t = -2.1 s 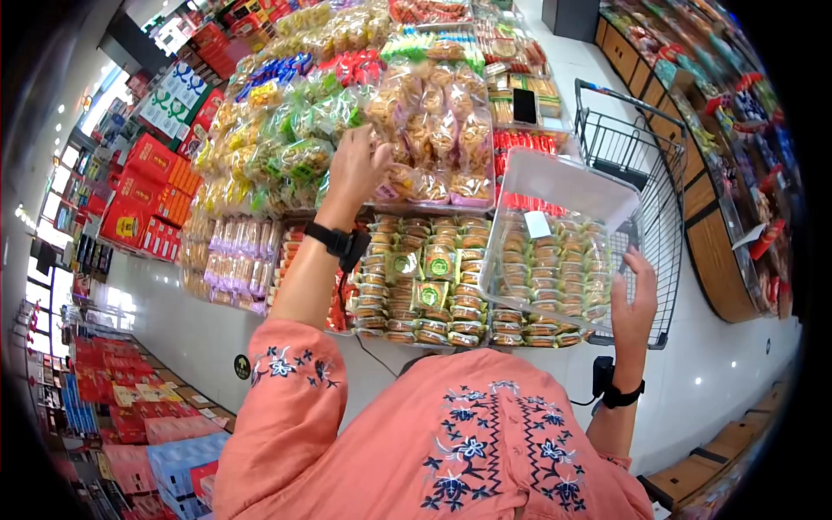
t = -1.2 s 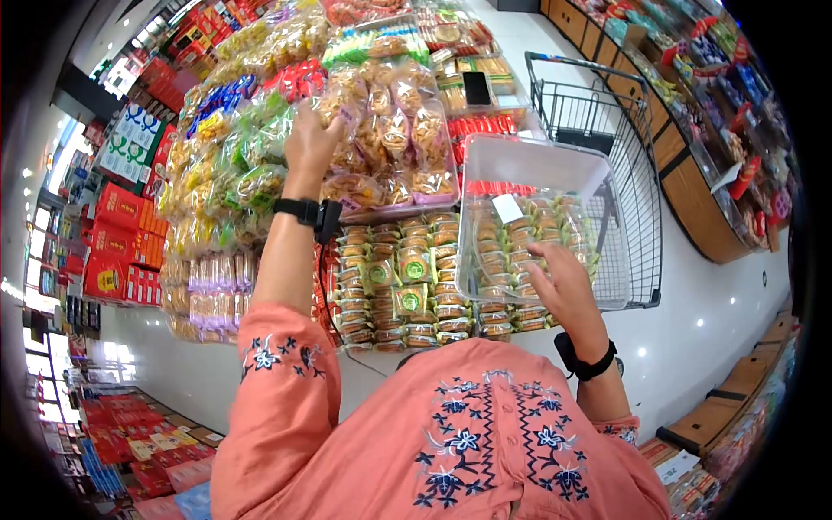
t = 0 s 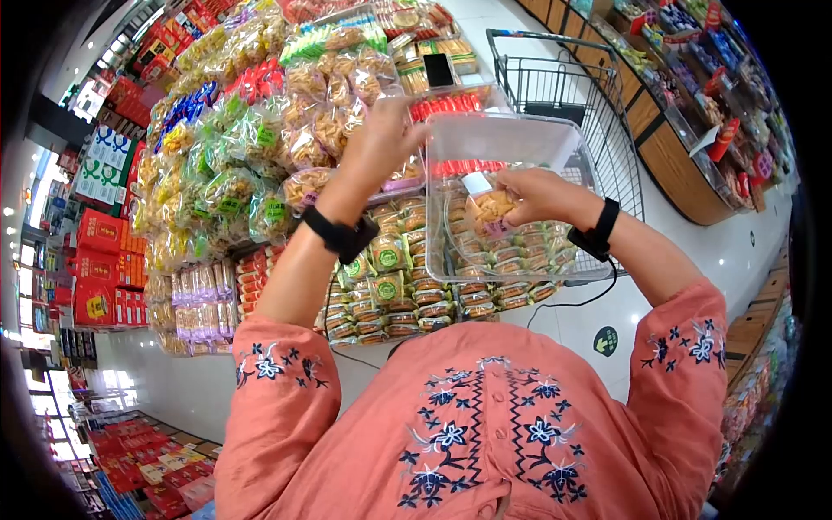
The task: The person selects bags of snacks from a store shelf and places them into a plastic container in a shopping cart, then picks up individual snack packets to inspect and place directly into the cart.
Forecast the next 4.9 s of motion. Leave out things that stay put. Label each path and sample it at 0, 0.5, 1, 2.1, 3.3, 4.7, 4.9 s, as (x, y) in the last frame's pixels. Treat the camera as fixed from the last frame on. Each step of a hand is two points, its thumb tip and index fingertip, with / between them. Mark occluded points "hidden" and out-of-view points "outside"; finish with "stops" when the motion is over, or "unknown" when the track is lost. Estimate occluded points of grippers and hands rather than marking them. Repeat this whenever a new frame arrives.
purple-trimmed snack bag: hidden (388, 114) (392, 121) (483, 168) (495, 177) stops
purple-trimmed snack bag: hidden hidden hidden hidden (331, 111) (328, 103) (357, 95)
purple-trimmed snack bag: hidden hidden hidden hidden hidden (362, 97) (398, 90)
left hand: (430, 131)/(410, 100) (409, 125)/(384, 100) (400, 121)/(384, 104) (475, 161)/(468, 134) (344, 112)/(326, 103) (319, 93)/(306, 94) (345, 78)/(332, 86)
right hand: (508, 219)/(505, 191) (506, 224)/(494, 183) (514, 219)/(509, 182) (490, 185)/(478, 148) (461, 144)/(458, 124) (372, 102)/(382, 109) (407, 87)/(428, 91)

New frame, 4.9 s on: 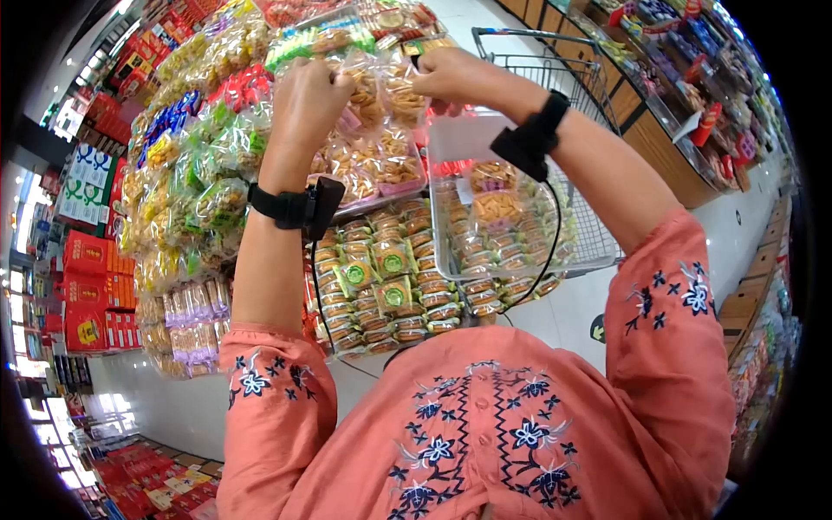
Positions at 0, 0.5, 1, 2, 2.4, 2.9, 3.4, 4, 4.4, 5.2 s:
purple-trimmed snack bag: (363, 96) (471, 162) (457, 183) hidden hidden hidden hidden (459, 189) stops
purple-trimmed snack bag: (404, 91) (547, 160) (547, 176) hidden hidden hidden hidden (549, 187) stops
purple-trimmed snack bag: hidden hidden hidden (297, 159) (299, 160) (305, 159) (353, 134) (488, 238) stops
purple-trimmed snack bag: (313, 197) (313, 197) (313, 197) (313, 197) (311, 193) (327, 193) (523, 194) (546, 240) stops
left hand: (351, 78)/(334, 87) (468, 139)/(447, 138) (452, 165)/(436, 158) (283, 157)/(274, 165) (290, 157)/(279, 162) (288, 160)/(282, 166) (325, 160)/(319, 161) (476, 229)/(470, 222) (395, 123)/(389, 117) (298, 83)/(285, 89)
right hand: (414, 87)/(435, 92) (558, 154)/(567, 164) (562, 171)/(566, 180) (372, 166)/(371, 158) (332, 176)/(331, 171) (338, 161)/(344, 152) (577, 172)/(577, 173) (578, 225)/(578, 222) (578, 212)/(568, 200) (577, 217)/(575, 212)

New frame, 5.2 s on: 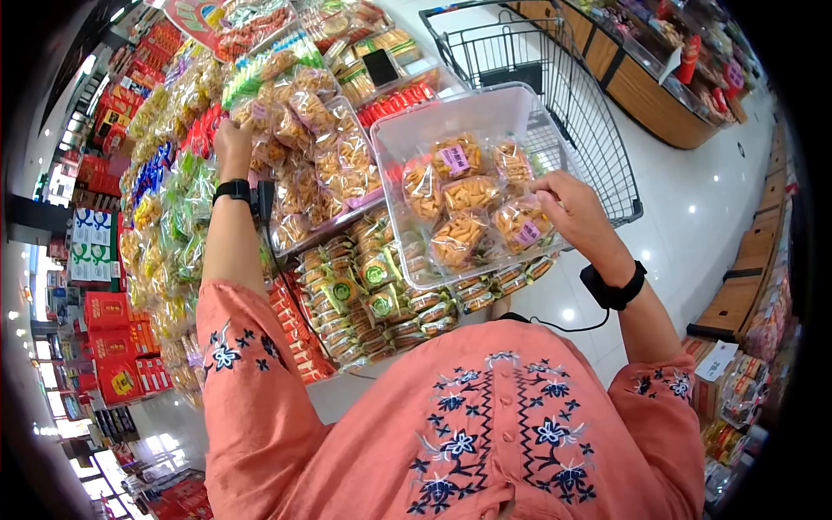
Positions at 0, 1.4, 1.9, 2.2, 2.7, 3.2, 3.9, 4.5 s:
purple-trimmed snack bag: (254, 117) (499, 114) stops
bunch of purple-trimmed snack bags: hidden (315, 118) (307, 117) (310, 119) (305, 115) (308, 118) (451, 162) (456, 152)
left hand: (248, 120)/(238, 128) (312, 90)/(303, 91) (286, 100)/(278, 117) (293, 105)/(284, 114) (284, 94)/(279, 98) (289, 97)/(283, 101) (447, 114)/(440, 110) (267, 113)/(253, 111)

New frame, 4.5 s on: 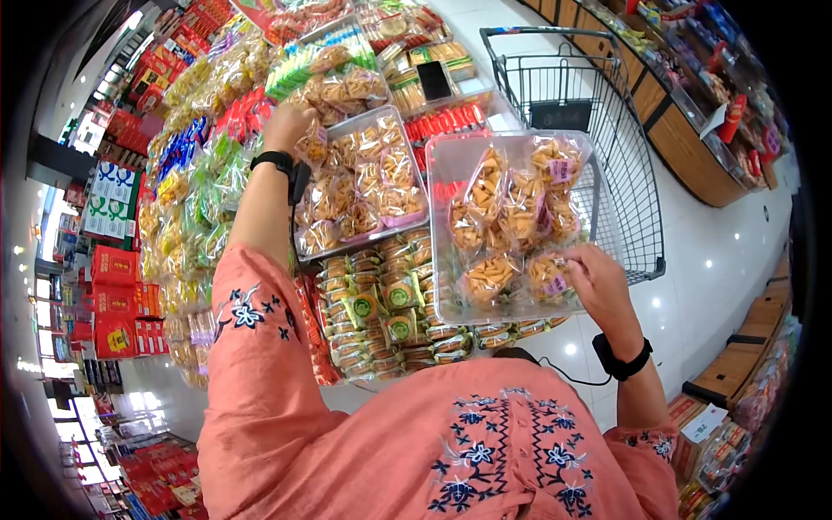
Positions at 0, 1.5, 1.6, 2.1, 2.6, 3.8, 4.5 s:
bunch of purple-trimmed snack bags: (309, 143) (579, 239) (591, 234) (580, 217) (581, 225) stops
green-labelled snack bag: hidden hidden hidden hidden (255, 167) (204, 179) (204, 191)
left hand: (313, 110)/(299, 105) (595, 189)/(575, 187) (607, 189)/(582, 181) (581, 179)/(565, 173) (337, 133)/(326, 128) (210, 177)/(183, 167) (221, 187)/(205, 174)
right hand: (576, 266)/(574, 260) (631, 245)/(631, 226) (636, 239)/(624, 224) (624, 244)/(623, 221) (620, 254)/(612, 225) (606, 244)/(616, 222) (612, 234)/(618, 214)

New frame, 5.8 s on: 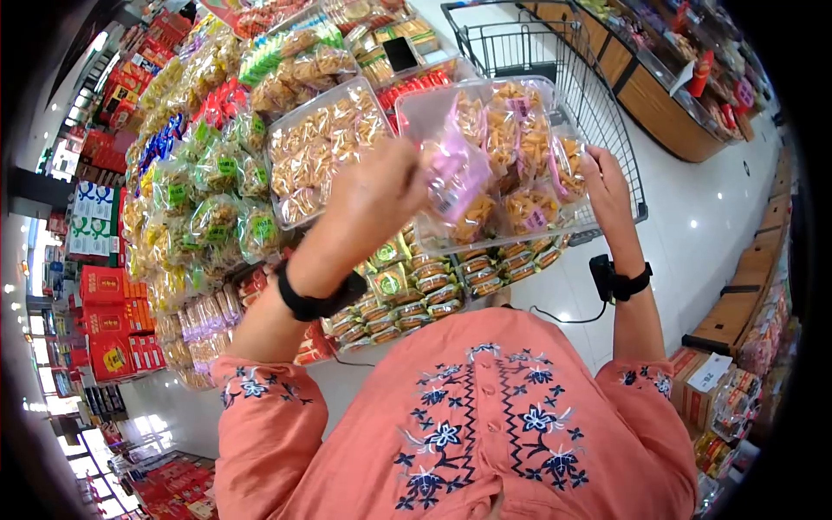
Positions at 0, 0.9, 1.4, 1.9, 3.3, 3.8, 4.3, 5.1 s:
purple-trimmed snack bag: (451, 173) (455, 199) stops
bunch of purple-trimmed snack bags: hidden (302, 71) (310, 68) (312, 66) (334, 53) (522, 159) (518, 173) (518, 173)
left hand: (423, 176)/(411, 169) (295, 92)/(291, 105) (311, 78)/(302, 68) (314, 74)/(306, 73) (331, 46)/(327, 43) (483, 180)/(499, 169) (417, 96)/(416, 79) (291, 28)/(285, 28)

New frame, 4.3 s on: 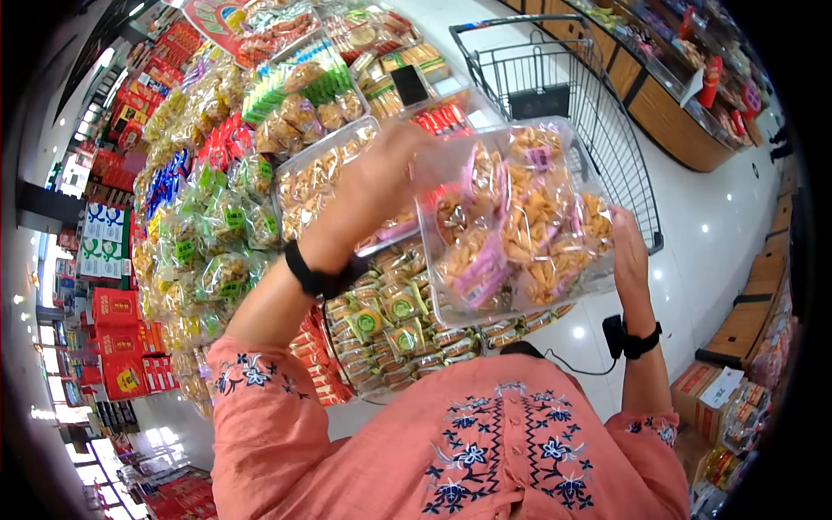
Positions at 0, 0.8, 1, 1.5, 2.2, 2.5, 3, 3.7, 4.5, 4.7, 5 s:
purple-trimmed snack bag: (302, 77) (304, 71) (342, 73) (437, 167) stops
bunch of purple-trimmed snack bags: hidden hidden hidden (281, 125) (298, 119) (299, 118) (440, 88) (505, 143) (512, 145) stops
small yellow snack bag: hidden hidden hidden hidden hidden hidden (268, 141) (268, 141) (272, 142) (272, 138) (288, 131)
left hand: (434, 169)/(432, 148) (293, 64)/(286, 64) (315, 68)/(313, 65) (418, 178)/(415, 173) (286, 115)/(284, 112) (286, 109)/(285, 105) (391, 91)/(401, 80) (460, 145)/(466, 117) (263, 137)/(260, 138) (263, 138)/(261, 139) (278, 118)/(269, 118)

